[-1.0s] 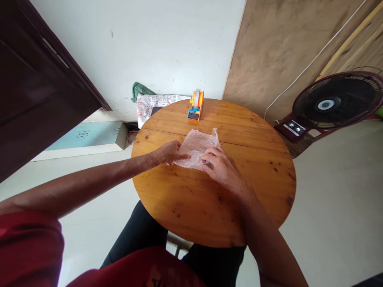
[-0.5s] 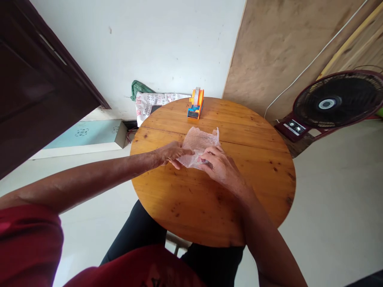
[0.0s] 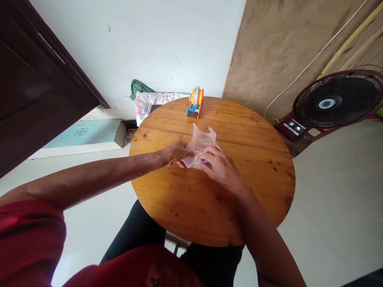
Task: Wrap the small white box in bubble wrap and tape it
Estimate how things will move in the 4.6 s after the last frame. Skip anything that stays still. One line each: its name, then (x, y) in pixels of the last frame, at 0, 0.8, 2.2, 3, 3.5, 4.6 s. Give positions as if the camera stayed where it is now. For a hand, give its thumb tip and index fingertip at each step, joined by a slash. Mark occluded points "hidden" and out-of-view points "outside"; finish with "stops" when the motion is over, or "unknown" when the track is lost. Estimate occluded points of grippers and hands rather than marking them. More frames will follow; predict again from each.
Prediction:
bubble wrap with small white box: (199, 147) (204, 145) (210, 153) (214, 150) (211, 148) (202, 146)
left hand: (198, 157)/(197, 157) (198, 157)/(201, 156) (203, 163)/(208, 161) (203, 166)/(211, 161) (203, 165)/(210, 162) (198, 165)/(204, 156)
right hand: (200, 164)/(200, 163) (201, 163)/(199, 163) (220, 162)/(221, 167) (215, 156)/(223, 152) (210, 154)/(220, 143) (207, 165)/(215, 148)

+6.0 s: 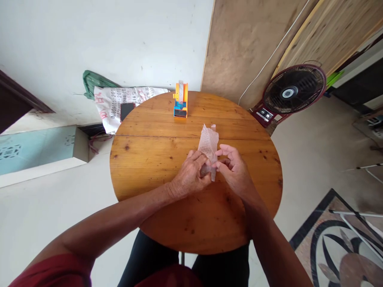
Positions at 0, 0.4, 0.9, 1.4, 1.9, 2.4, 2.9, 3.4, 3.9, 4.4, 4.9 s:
right hand: (217, 163)/(220, 149) (211, 152)/(215, 149) (218, 148)/(221, 155) (215, 144)/(214, 152) (214, 143)/(219, 136) (209, 143)/(210, 141) (210, 141)/(209, 140) (212, 139)/(215, 142) (210, 144)/(210, 143) stops

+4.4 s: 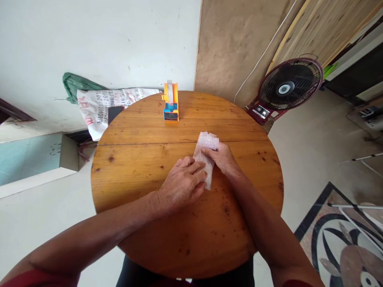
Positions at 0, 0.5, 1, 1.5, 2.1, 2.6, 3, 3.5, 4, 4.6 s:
bubble wrap with small white box: (205, 158) (207, 157) (206, 162) (207, 168) (204, 178) (203, 179) (201, 179) (200, 180) (203, 170) (202, 167)
left hand: (202, 182)/(203, 181) (202, 181)/(201, 181) (202, 181)/(202, 179) (202, 178)/(202, 174) (202, 178)/(195, 158) (196, 179)/(198, 176) (194, 189)/(201, 178) (199, 184)/(204, 175) (198, 173)/(197, 166) (206, 164)/(208, 157)
right hand: (202, 150)/(205, 149) (204, 150)/(205, 149) (202, 158)/(206, 157) (200, 170)/(203, 167) (206, 181)/(199, 174) (213, 189)/(203, 174) (211, 188)/(200, 175) (210, 186)/(201, 174) (210, 177)/(202, 162) (202, 169)/(202, 160)

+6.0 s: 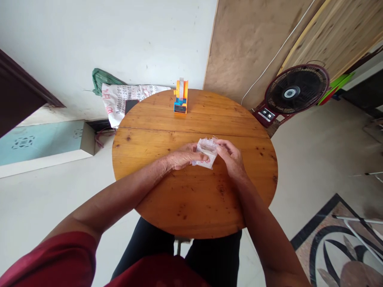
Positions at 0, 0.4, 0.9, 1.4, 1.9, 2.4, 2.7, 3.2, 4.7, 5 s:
bubble wrap with small white box: (205, 154) (208, 157) (211, 160) (210, 160) (206, 158) (204, 156) (202, 156) (204, 151) (203, 154) (203, 155)
left hand: (211, 161)/(212, 152) (213, 167)/(215, 154) (214, 172)/(219, 157) (213, 170)/(215, 158) (214, 162)/(213, 154) (212, 148)/(212, 147) (209, 143)/(211, 147) (207, 142)/(209, 142) (205, 148)/(203, 140) (207, 150)/(205, 143)
right hand: (216, 147)/(214, 145) (218, 149)/(220, 141) (226, 144)/(222, 145) (224, 148)/(219, 150) (217, 152)/(212, 154) (215, 154)/(206, 151) (210, 157)/(204, 152) (208, 161)/(220, 134) (207, 158)/(210, 141) (211, 155)/(209, 146)

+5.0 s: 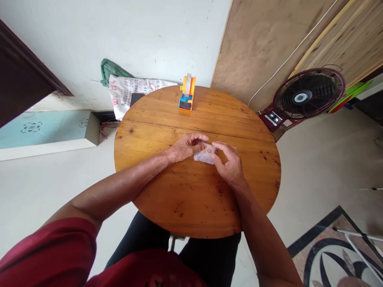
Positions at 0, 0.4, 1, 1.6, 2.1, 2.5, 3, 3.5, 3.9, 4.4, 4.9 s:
left hand: (209, 149)/(208, 141) (210, 148)/(209, 145) (211, 150)/(211, 147) (209, 150)/(209, 147) (209, 149)/(209, 147) (210, 149)/(209, 147) (210, 149)/(209, 147) (210, 151)/(210, 146) (209, 151)/(210, 146) (210, 151)/(210, 149) (212, 153)/(211, 152)
right hand: (213, 154)/(211, 145) (213, 154)/(211, 146) (211, 149)/(208, 147) (213, 150)/(207, 150) (213, 151)/(207, 151) (213, 151)/(211, 148) (206, 163)/(212, 140) (207, 159)/(211, 144) (211, 153)/(209, 154) (215, 150)/(210, 153) (215, 149)/(211, 154)

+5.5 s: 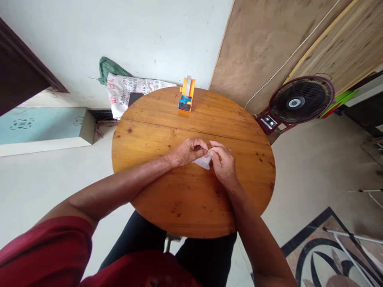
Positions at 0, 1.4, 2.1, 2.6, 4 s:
left hand: (209, 153)/(205, 155) (206, 152)/(204, 154) (207, 154)/(205, 152) (205, 154)/(206, 152) (202, 150)/(203, 145)
right hand: (212, 151)/(207, 156) (205, 157)/(208, 153) (204, 159)/(207, 152) (205, 160)/(207, 155) (204, 165)/(206, 144)

